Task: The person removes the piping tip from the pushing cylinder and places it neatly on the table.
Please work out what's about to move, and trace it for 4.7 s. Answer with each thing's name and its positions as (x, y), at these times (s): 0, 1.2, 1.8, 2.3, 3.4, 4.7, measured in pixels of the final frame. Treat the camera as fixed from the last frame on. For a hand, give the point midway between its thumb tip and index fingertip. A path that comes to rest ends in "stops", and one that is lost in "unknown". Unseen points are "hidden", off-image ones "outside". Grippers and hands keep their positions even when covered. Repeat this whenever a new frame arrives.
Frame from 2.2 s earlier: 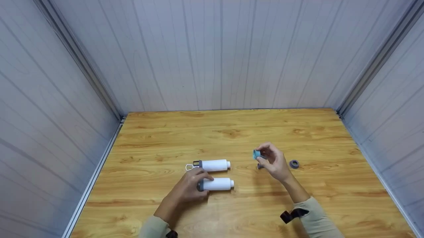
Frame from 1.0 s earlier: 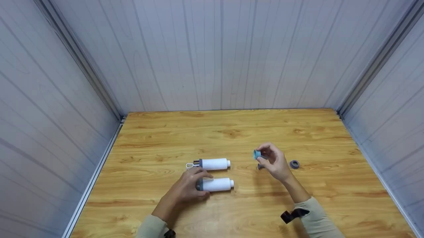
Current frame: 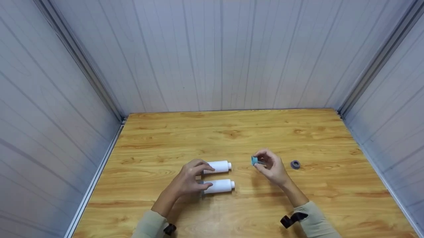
blue coupler ring: (254, 160) (245, 159) (241, 159) (239, 160) stops
blue piping tip: (260, 162) (251, 161) (247, 161) (245, 162) (242, 159) (240, 161)
left hand: (211, 176) (227, 159) (233, 158) stops
right hand: (253, 159) (243, 159) (239, 159) stops

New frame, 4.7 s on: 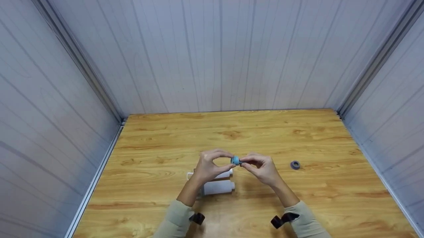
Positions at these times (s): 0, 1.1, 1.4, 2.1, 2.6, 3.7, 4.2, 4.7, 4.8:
blue coupler ring: (237, 160) (239, 160) (240, 161) (241, 160) (241, 161) (261, 161) (275, 162) (290, 167) (291, 168)
blue piping tip: (240, 162) (243, 162) (243, 163) (238, 162) (238, 162) (245, 160) (257, 162) (265, 167) (267, 167)
left hand: (232, 159) (234, 160) (236, 161) (233, 161) (233, 161) (239, 159) (250, 162) (259, 166) (261, 167)
right hand: (239, 162) (238, 160) (238, 162) (239, 160) (240, 160) (260, 160) (273, 162) (287, 167) (289, 168)

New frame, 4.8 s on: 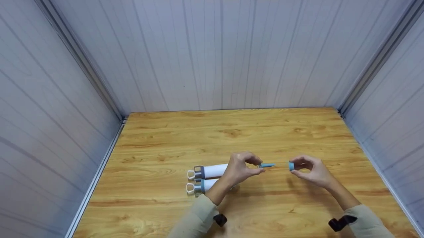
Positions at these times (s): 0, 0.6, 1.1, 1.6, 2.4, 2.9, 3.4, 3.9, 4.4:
blue coupler ring: (291, 166) (299, 170) (302, 174) (302, 177) (302, 178) (302, 180) stops
blue piping tip: (267, 165) (269, 168) (268, 172) (270, 177) (269, 180) stops
left hand: (261, 165) (263, 168) (263, 173) (265, 177) (265, 180) (263, 181) (263, 181) (263, 179) (262, 169)
right hand: (289, 166) (297, 170) (300, 174) (300, 176) (299, 177) (299, 179) (299, 179) (300, 176) (301, 171)

